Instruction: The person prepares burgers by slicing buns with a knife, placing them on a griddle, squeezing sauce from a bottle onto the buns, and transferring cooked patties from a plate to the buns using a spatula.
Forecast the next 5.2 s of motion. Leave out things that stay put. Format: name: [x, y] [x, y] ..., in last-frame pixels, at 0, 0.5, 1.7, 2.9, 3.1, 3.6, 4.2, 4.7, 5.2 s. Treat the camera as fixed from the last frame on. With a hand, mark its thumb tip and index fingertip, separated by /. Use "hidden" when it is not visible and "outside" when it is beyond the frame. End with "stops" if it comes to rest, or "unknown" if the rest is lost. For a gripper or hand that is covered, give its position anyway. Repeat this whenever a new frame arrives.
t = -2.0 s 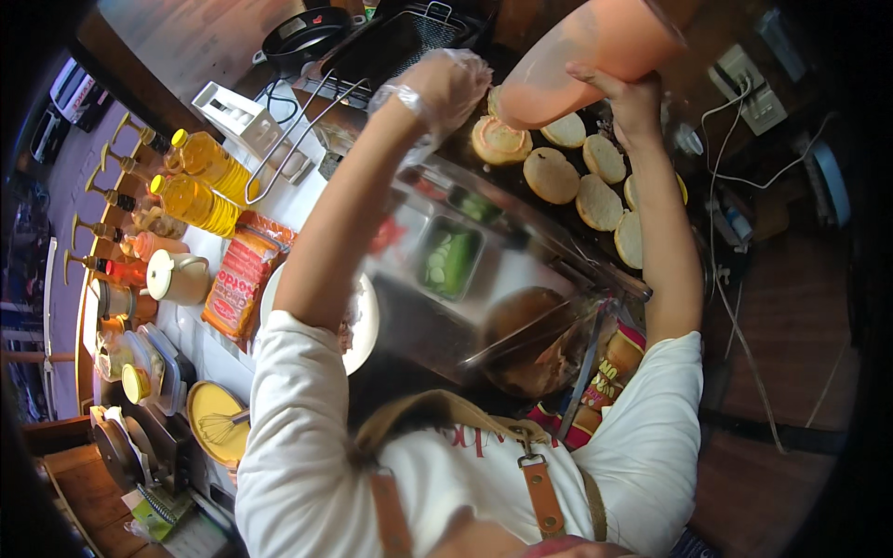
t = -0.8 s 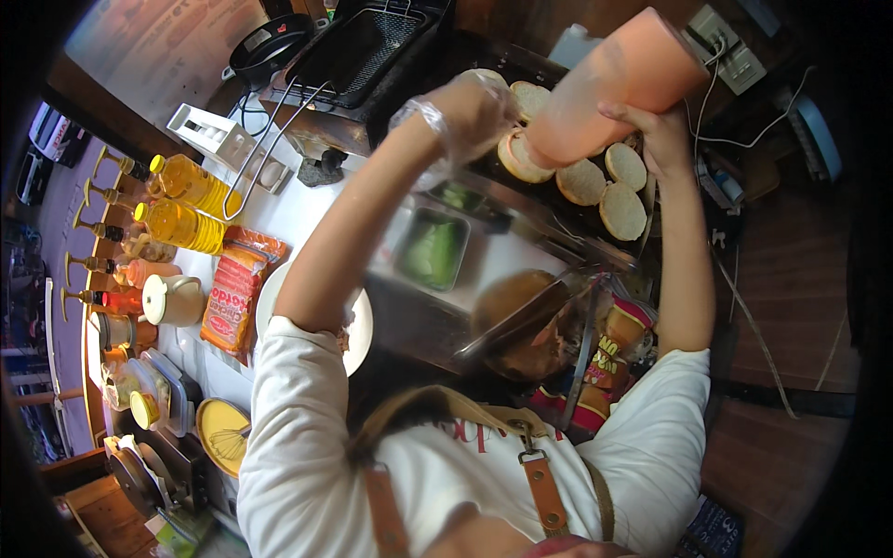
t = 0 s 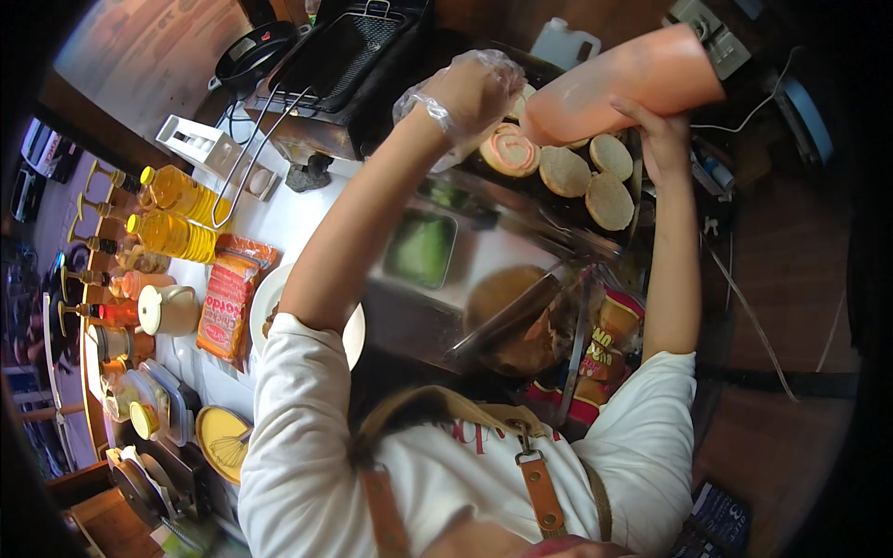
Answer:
large squeeze bottle of pink sauce: [621, 86] [652, 117] [714, 161] [705, 148] [702, 146] [739, 122] [76, 330] [133, 255] [153, 260]
left hand: [513, 94]/[510, 87] [556, 113]/[552, 108] [614, 141]/[608, 129] [606, 156]/[602, 147] [602, 143]/[597, 134] [497, 138]/[490, 53] [86, 295]/[56, 309] [136, 223]/[111, 243] [159, 233]/[139, 231]
right hand: [617, 103]/[631, 72] [647, 131]/[666, 110] [701, 180]/[720, 156] [692, 169]/[716, 134] [694, 171]/[718, 137] [805, 193]/[787, 156] [228, 308]/[217, 337] [711, 339]/[705, 320] [609, 248]/[619, 230]

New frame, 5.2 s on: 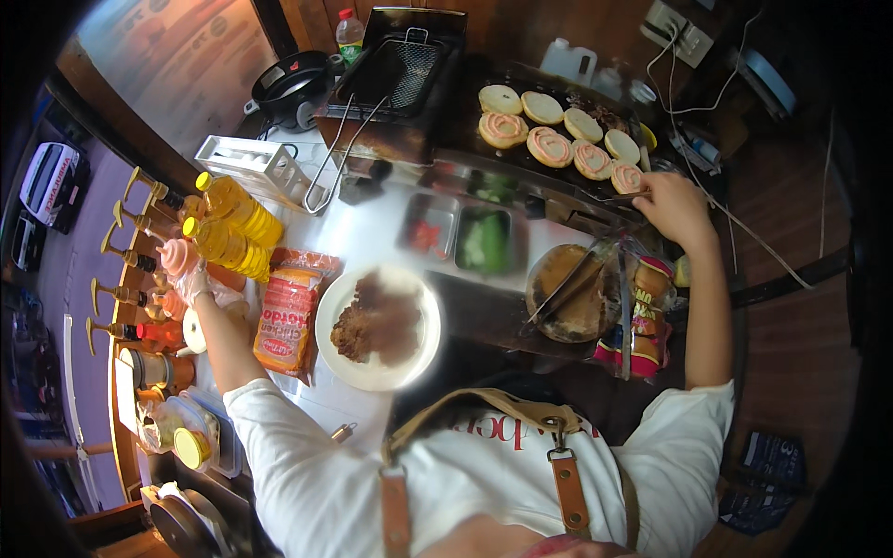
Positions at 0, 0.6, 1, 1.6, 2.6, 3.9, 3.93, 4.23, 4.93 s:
metal spatula with dark handle: [614, 199] [561, 87] [511, 73] [525, 78] [513, 87] [555, 89] [556, 88] [540, 63] [510, 82]
cooked burger patty: hidden hidden hidden hidden [492, 84] [511, 98] stops
left hand: [204, 249]/[181, 248] [190, 271]/[149, 293] [198, 328]/[155, 348] [213, 352]/[163, 365] [223, 358]/[175, 368] [221, 384]/[209, 363] [219, 387]/[209, 365] [225, 366]/[179, 378] [227, 371]/[179, 385]
right hand: [649, 204]/[653, 192] [613, 85]/[607, 76] [544, 63]/[537, 59] [562, 59]/[555, 55] [543, 85]/[537, 78] [590, 75]/[580, 67] [591, 74]/[581, 65] [581, 51]/[572, 41] [541, 56]/[532, 52]

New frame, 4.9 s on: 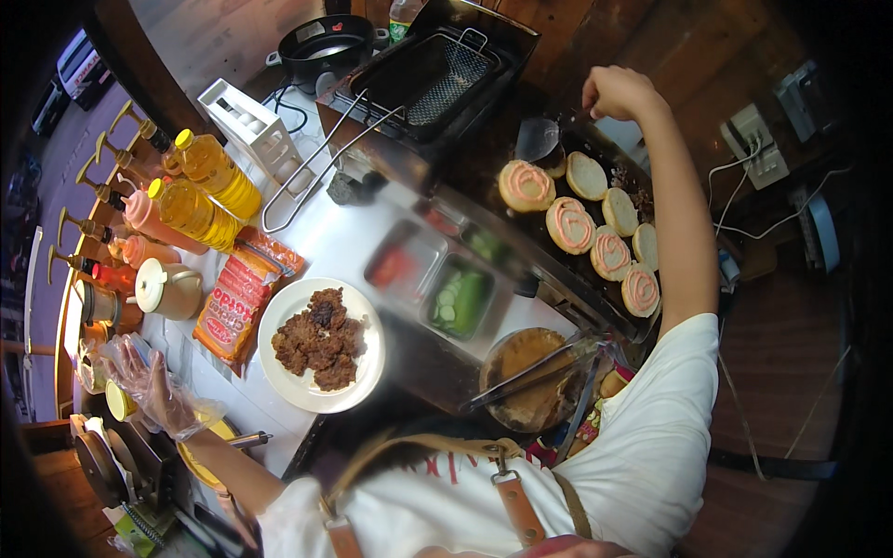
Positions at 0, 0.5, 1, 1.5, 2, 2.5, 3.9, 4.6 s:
metal spatula with dark handle: [557, 128] [539, 158] [617, 171] [628, 186] [675, 196] [661, 209] [658, 214] [630, 198]
cooked burger patty: hidden [516, 148] [578, 139] [597, 172] stops
left hand: [156, 358]/[113, 355] [155, 357]/[111, 350] [152, 355]/[138, 337] [157, 340]/[112, 331] [161, 341]/[125, 327] [172, 322]/[154, 299] [175, 298]/[130, 284] [173, 292]/[130, 278]
right hand: [605, 115]/[596, 106] [582, 172]/[580, 159] [656, 201]/[651, 189] [671, 200]/[665, 191] [713, 200]/[712, 195] [690, 214]/[692, 210] [673, 221]/[675, 216] [626, 225]/[626, 226]

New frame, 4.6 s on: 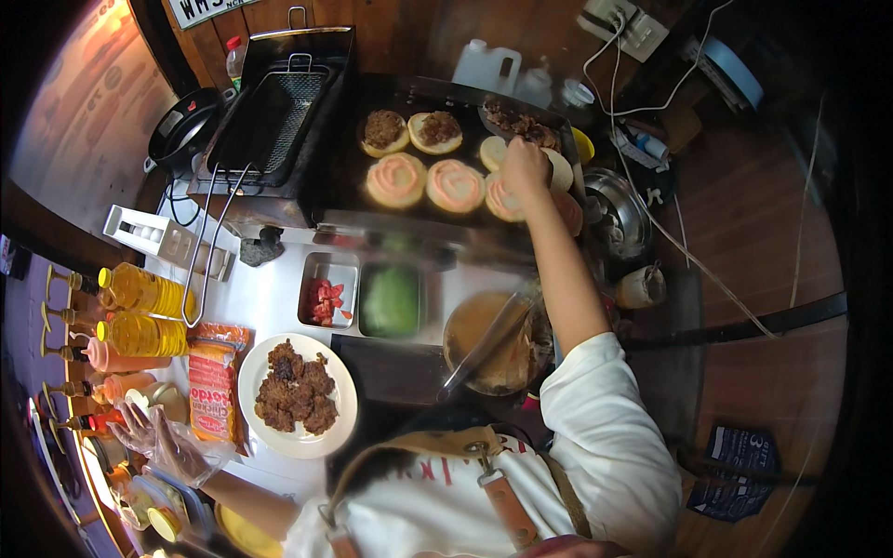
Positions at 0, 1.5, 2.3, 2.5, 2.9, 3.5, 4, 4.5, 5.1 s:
metal spatula with dark handle: [505, 131] [533, 178] [557, 206] [584, 211] [592, 161] [569, 158] [558, 152] [573, 202] [597, 209]
cooked burger patty: [502, 116] hidden [506, 155] stops
cooked burger patty: [539, 133] [539, 133] [539, 133] [539, 133] [539, 133] [539, 138] [543, 131] [552, 171] [551, 172]
left hand: [153, 413]/[118, 418] [507, 148]/[501, 146] [512, 134]/[516, 137] [515, 138]/[522, 143] [498, 115]/[515, 121] [486, 114]/[503, 114] [474, 111]/[493, 108] [511, 133]/[520, 126] [527, 136]/[532, 136]
right hand: [513, 159]/[514, 160] [553, 197]/[556, 200] [591, 231]/[590, 229] [628, 237]/[625, 235] [611, 171]/[612, 168] [586, 166]/[584, 163] [569, 176]/[570, 173] [596, 230]/[599, 228] [635, 233]/[635, 233]

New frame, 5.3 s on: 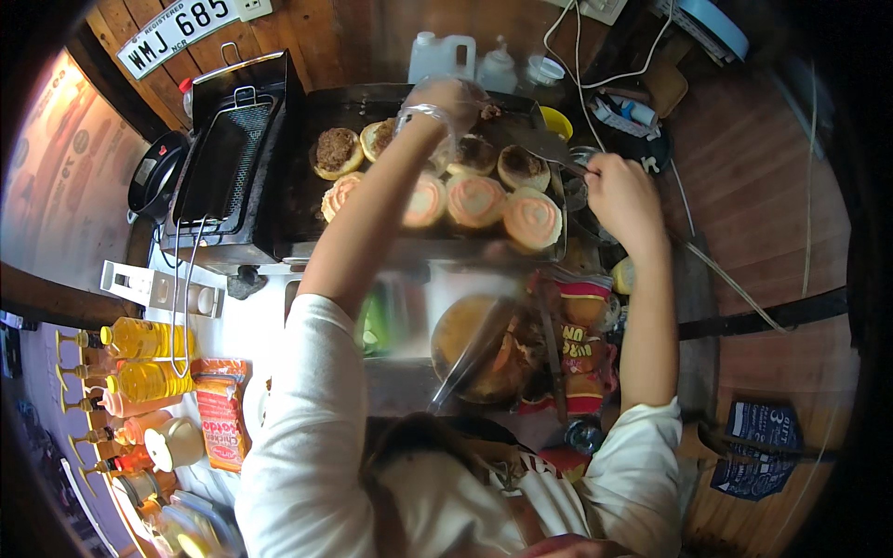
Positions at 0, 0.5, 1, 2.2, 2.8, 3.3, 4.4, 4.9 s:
metal spatula with dark handle: [561, 158] [503, 124] [522, 139] [536, 131] [490, 233] [489, 205] hidden [425, 243]
left hand: [468, 100]/[473, 97] [410, 88]/[412, 77] [407, 97]/[407, 85] [439, 149]/[433, 147] [215, 326]/[205, 299] [181, 514]/[168, 509] outside [336, 519]/[329, 507]
right hand: [589, 176]/[592, 174] [510, 140]/[512, 137] [541, 165]/[544, 162] [578, 128]/[579, 120] [521, 205]/[528, 199] [494, 189]/[500, 181] [398, 481]/[370, 463] [703, 352]/[705, 338]

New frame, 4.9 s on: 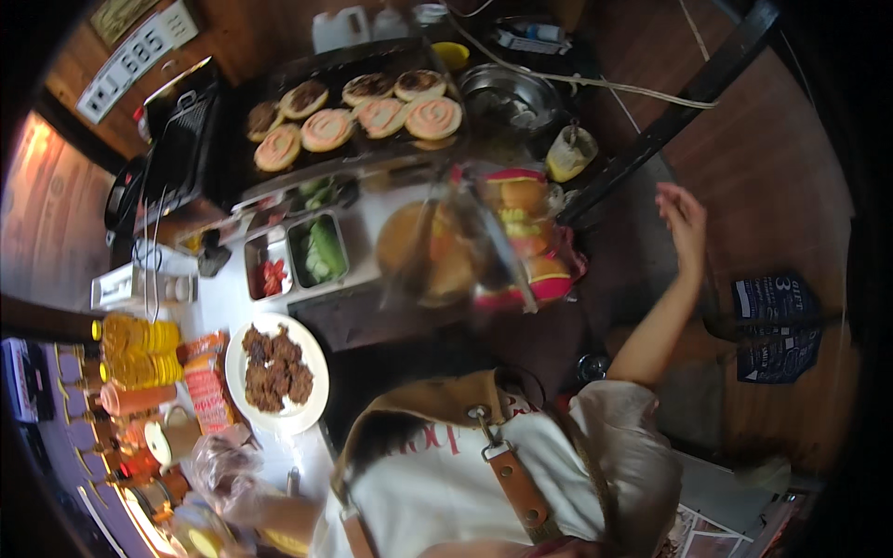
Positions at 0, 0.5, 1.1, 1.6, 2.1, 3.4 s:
metal spoon: hidden [579, 145] [589, 151] [599, 165] [604, 162] [583, 149]
left hand: [289, 424]/[282, 412] [393, 314]/[382, 300] [417, 294]/[400, 281] [423, 304]/[410, 288] [441, 292]/[426, 279] [437, 320]/[432, 301]
right hand: [659, 202]/[656, 189] [580, 137]/[582, 133] [593, 154]/[597, 153] [625, 167]/[627, 165] [637, 169]/[638, 167] [590, 146]/[589, 140]

